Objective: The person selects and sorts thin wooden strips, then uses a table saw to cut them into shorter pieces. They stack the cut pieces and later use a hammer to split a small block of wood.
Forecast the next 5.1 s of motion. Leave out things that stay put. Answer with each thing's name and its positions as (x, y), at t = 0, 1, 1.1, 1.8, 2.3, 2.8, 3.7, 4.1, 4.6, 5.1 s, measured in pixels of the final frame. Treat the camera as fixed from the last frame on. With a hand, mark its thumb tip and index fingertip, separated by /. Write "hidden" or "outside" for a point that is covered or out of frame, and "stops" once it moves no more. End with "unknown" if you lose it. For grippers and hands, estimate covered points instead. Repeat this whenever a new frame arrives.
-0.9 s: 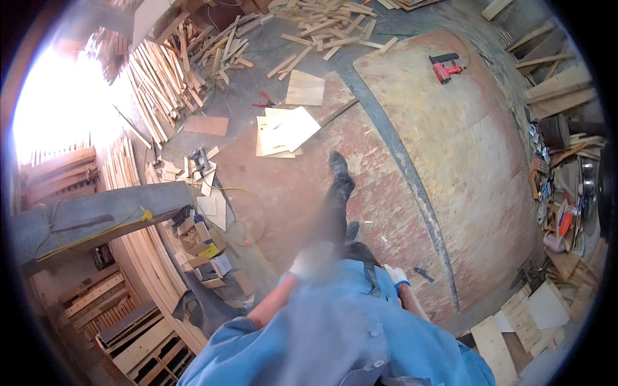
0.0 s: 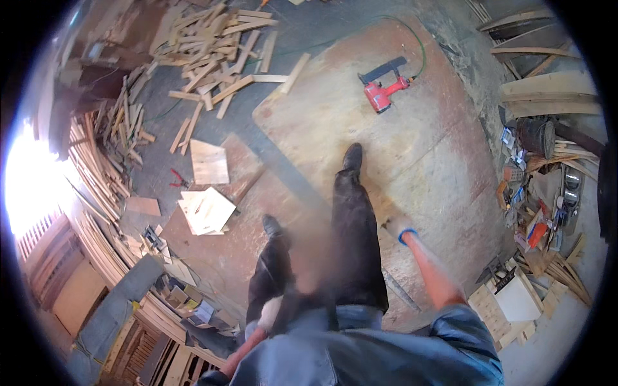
red pneumatic nail gun: (383, 87) (385, 88) (385, 89) (355, 80) (361, 77) (331, 90) stops
square layered plywood block: (209, 162) (209, 162) (209, 162) (209, 162) (207, 163) (216, 149) (213, 142) (198, 159) (208, 145) (218, 127)
claw hammer with wooden handle: (248, 186) (248, 186) (248, 186) (248, 186) (248, 186) (248, 186) (248, 186) (245, 193) (253, 192) (259, 194)
left hand: (295, 305)/(294, 302) (247, 150)/(247, 151) (238, 148)/(238, 148) (259, 187)/(258, 188) (224, 181)/(222, 185) (236, 162)/(243, 160) (229, 152)/(220, 148) (208, 168)/(205, 167) (212, 157)/(208, 155) (223, 139)/(222, 136)
right hand: (383, 225)/(388, 225) (395, 91)/(395, 88) (395, 93)/(395, 89) (363, 74)/(363, 77) (370, 74)/(376, 75) (269, 163)/(271, 157) (227, 142)/(228, 140) (254, 177)/(254, 171) (263, 177)/(264, 175) (271, 185)/(271, 183)

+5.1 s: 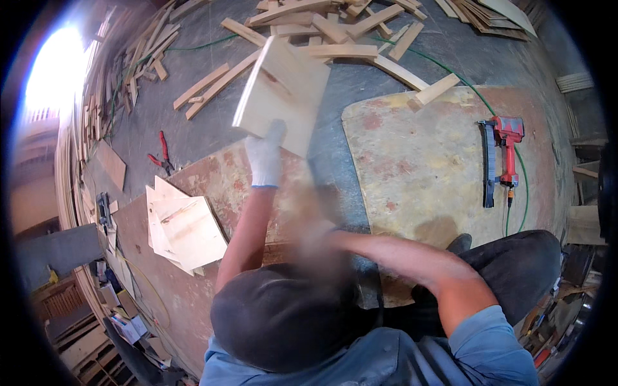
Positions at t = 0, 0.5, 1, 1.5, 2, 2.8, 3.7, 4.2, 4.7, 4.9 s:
square layered plywood block: (282, 95) (286, 95) (316, 110) (325, 112) (321, 117) (321, 112) (314, 103) (313, 103) (314, 108) (313, 110)
claw hammer with wooden handle: (280, 248) (383, 162) (437, 85) (425, 97) (407, 95) (400, 103) (395, 99) (402, 86) (395, 87) (412, 79)
left hand: (279, 121)/(276, 116) (283, 122)/(273, 109) (310, 146)/(298, 126) (319, 153)/(308, 129) (319, 154)/(309, 129) (316, 145)/(306, 125) (312, 143)/(301, 123) (311, 143)/(299, 120) (308, 139)/(299, 121) (307, 135)/(298, 118)
right hand: (311, 246)/(310, 241) (460, 171)/(467, 160) (453, 156)/(458, 154) (436, 138)/(441, 140) (419, 137)/(428, 142) (411, 147)/(420, 149) (406, 146)/(419, 150) (412, 138)/(419, 142) (406, 134)/(419, 139) (405, 141)/(417, 145)

